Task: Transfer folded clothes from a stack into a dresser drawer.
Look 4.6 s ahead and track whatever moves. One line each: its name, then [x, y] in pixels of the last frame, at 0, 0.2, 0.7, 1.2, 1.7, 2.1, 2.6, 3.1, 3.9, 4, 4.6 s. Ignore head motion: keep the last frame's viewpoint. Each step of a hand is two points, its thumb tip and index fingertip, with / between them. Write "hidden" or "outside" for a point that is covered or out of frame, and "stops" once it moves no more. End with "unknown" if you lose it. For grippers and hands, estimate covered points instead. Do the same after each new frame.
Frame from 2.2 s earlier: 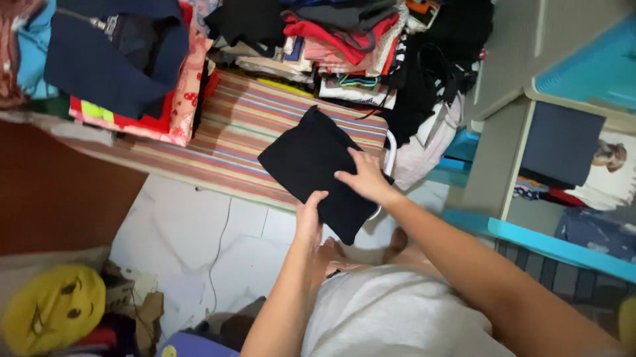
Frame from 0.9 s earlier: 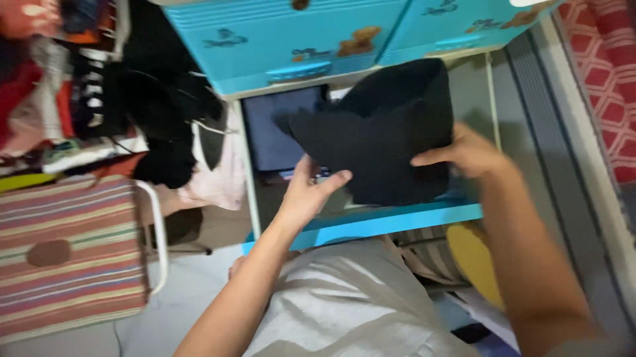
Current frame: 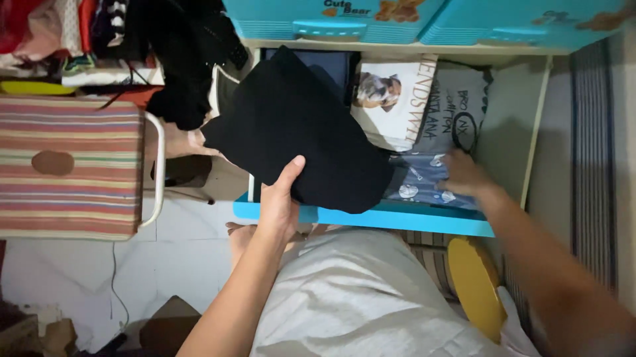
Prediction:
black folded garment: [293, 134] [288, 138] [280, 138] [288, 135] [382, 198] [379, 48] [397, 152] [384, 147] [366, 156] stops
blue Doraemon print garment: [425, 180] [422, 183] [419, 179] [445, 137] [306, 138] [364, 136] [412, 178] [416, 179] [410, 178] [412, 176] [413, 167]
left hand: [300, 162]/[292, 149] [297, 167]/[283, 151] [288, 169]/[286, 155] [267, 152]/[289, 145] [276, 153]/[299, 148] [303, 150]/[312, 142] [319, 172]/[324, 166] [322, 171]/[324, 165] [333, 174]/[332, 168] stops
right hand: [437, 187]/[444, 161] [433, 180]/[447, 155] [429, 183]/[435, 169] [467, 144]/[466, 138] [334, 121]/[344, 96] [410, 147]/[404, 116] [444, 160]/[443, 130] [423, 154]/[426, 159] [383, 155]/[390, 155] [384, 152]/[386, 153] [380, 180]/[393, 138]

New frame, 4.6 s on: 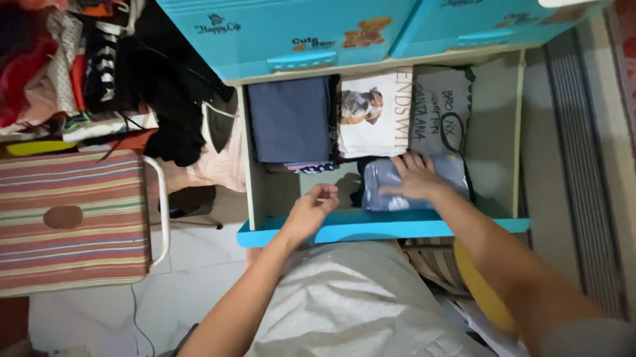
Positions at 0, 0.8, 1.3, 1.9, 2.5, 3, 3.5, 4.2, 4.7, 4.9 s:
blue Doraemon print garment: [412, 183] [423, 173] stops
navy zip-collar shirt: hidden hidden hidden outside outside outside outside [51, 218] [129, 182] [183, 167]
red garment with neon stripe: hidden hidden hidden outside outside outside outside outside [80, 277] [156, 253]
pink heart-print garment: hidden hidden outside outside outside outside outside outside [102, 279] [167, 265]
left hand: [334, 201]/[334, 191] [196, 210]/[194, 198] outside outside outside outside outside outside [4, 253]/outside [11, 207]/outside
right hand: [381, 198]/[390, 155] [240, 197]/[232, 192] outside outside outside [49, 194]/[47, 200] [71, 189]/[72, 193] [126, 214]/[130, 208] [198, 184]/[202, 181] [204, 180]/[208, 178]

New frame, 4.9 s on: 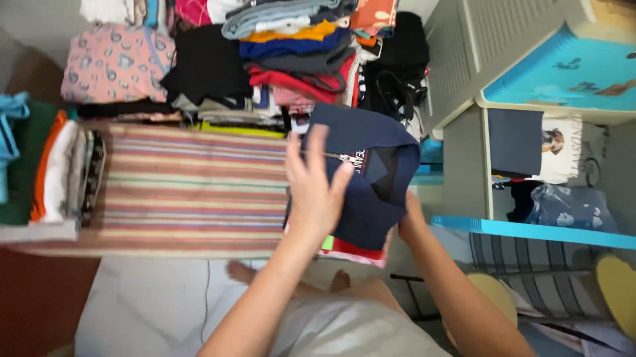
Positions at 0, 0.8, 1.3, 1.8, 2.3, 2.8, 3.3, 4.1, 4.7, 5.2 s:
navy zip-collar shirt: [358, 174] [391, 187] [527, 158] [481, 208] [484, 207] [510, 206] stops
red garment with neon stripe: [348, 248] [359, 215] [369, 185] [369, 185] [369, 185] [369, 185] [343, 188] [370, 192] [406, 183] [530, 196]
pink heart-print garment: [363, 260] [309, 246] [277, 238] stops
left hand: [359, 172]/[327, 133] [393, 186]/[383, 173] [492, 186]/[470, 170] [471, 218]/[464, 211] [469, 234]/[460, 227] [427, 201]/[415, 191] [319, 186]/[293, 185] [375, 187]/[345, 166] [383, 194]/[363, 173] [545, 189]/[519, 177]
right hand: [390, 187]/[380, 187] [433, 174]/[422, 149] [560, 164]/[544, 159] [483, 206]/[476, 192] [473, 193]/[476, 183] [483, 193]/[475, 179] [368, 189]/[359, 189] [415, 166]/[370, 179] [447, 190]/[410, 172] [586, 178]/[546, 169]

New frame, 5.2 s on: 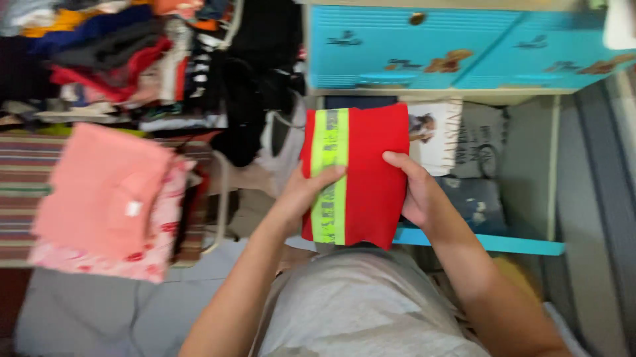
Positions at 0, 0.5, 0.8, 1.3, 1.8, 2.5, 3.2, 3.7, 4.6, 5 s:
red garment with neon stripe: [355, 176] [475, 170] [513, 149] [487, 133] [475, 161] stops
salmon pink Champion shirt: [104, 190] [104, 190] [104, 190] [104, 190] [104, 190] [104, 177] [52, 151] [280, 160] [488, 125] [478, 121]
left hand: [341, 169]/[339, 155] [409, 172]/[390, 149] [371, 170]/[365, 157] [373, 173]/[367, 161] [300, 195]/[284, 173] [55, 214]/[34, 217] [17, 167]/[8, 172] [268, 211]/[257, 196] [408, 159]/[408, 151] [401, 162]/[402, 155]
right hand: [388, 154]/[367, 144] [500, 162]/[490, 156] [529, 137]/[529, 131] [483, 121]/[514, 103] [428, 138]/[436, 122] [173, 198]/[162, 191] [135, 187]/[134, 172] [310, 159]/[297, 152] [517, 130]/[516, 125] [481, 113]/[505, 92]

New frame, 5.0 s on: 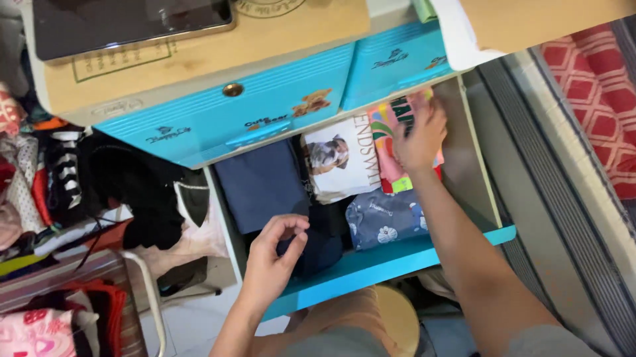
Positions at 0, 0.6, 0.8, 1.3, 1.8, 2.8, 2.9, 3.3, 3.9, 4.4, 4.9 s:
salmon pink Champion shirt: [402, 134] [428, 136] stops
pink heart-print garment: [38, 335] [38, 335] [38, 335] [42, 335] [51, 341] outside [98, 339] [245, 287] [364, 223] [376, 165] [365, 144]
left hand: [303, 236]/[304, 227] [203, 258]/[188, 237] [112, 321]/[99, 313] outside outside outside outside [168, 308]/[207, 270] [306, 262]/[319, 253] [322, 197]/[298, 144] [325, 191]/[303, 138]
right hand: [403, 125]/[420, 99] [339, 182]/[343, 166] [219, 266]/[210, 257] outside/[60, 351] [38, 312]/[27, 283] outside [88, 345]/[72, 339] [322, 275]/[269, 258] [398, 240]/[378, 218] [406, 155]/[397, 149] [381, 106]/[377, 102]

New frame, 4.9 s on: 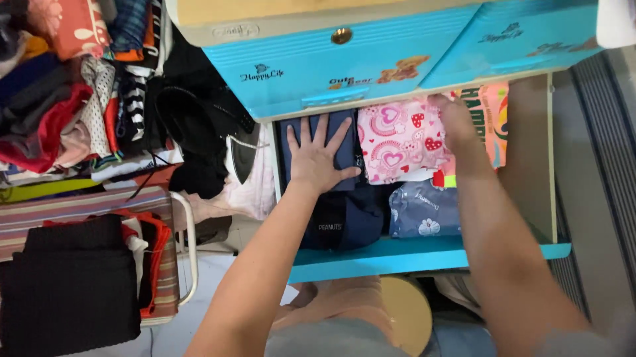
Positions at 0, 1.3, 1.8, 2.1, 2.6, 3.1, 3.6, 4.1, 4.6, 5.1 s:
black ribbed folded garment: [70, 283] [70, 283] [70, 283] [52, 267] [61, 225] [246, 245] [382, 222] [492, 152] [472, 130] [481, 142]
left hand: [358, 176]/[347, 120] [110, 308]/[90, 297] [61, 328]/[74, 322] [40, 325]/[47, 317] [13, 312]/outside [177, 243]/[236, 230] [366, 244]/[372, 228] [371, 198]/[375, 181] [352, 205]/[353, 188] [320, 207]/[320, 187]
right hand: [428, 101]/[424, 98] [198, 237]/[194, 236] [50, 337]/[22, 320] [66, 342]/[21, 309] [44, 236]/[48, 242] [263, 237]/[241, 231] [429, 238]/[410, 218] [530, 138]/[515, 137] [487, 109]/[519, 89] [442, 130]/[471, 102]

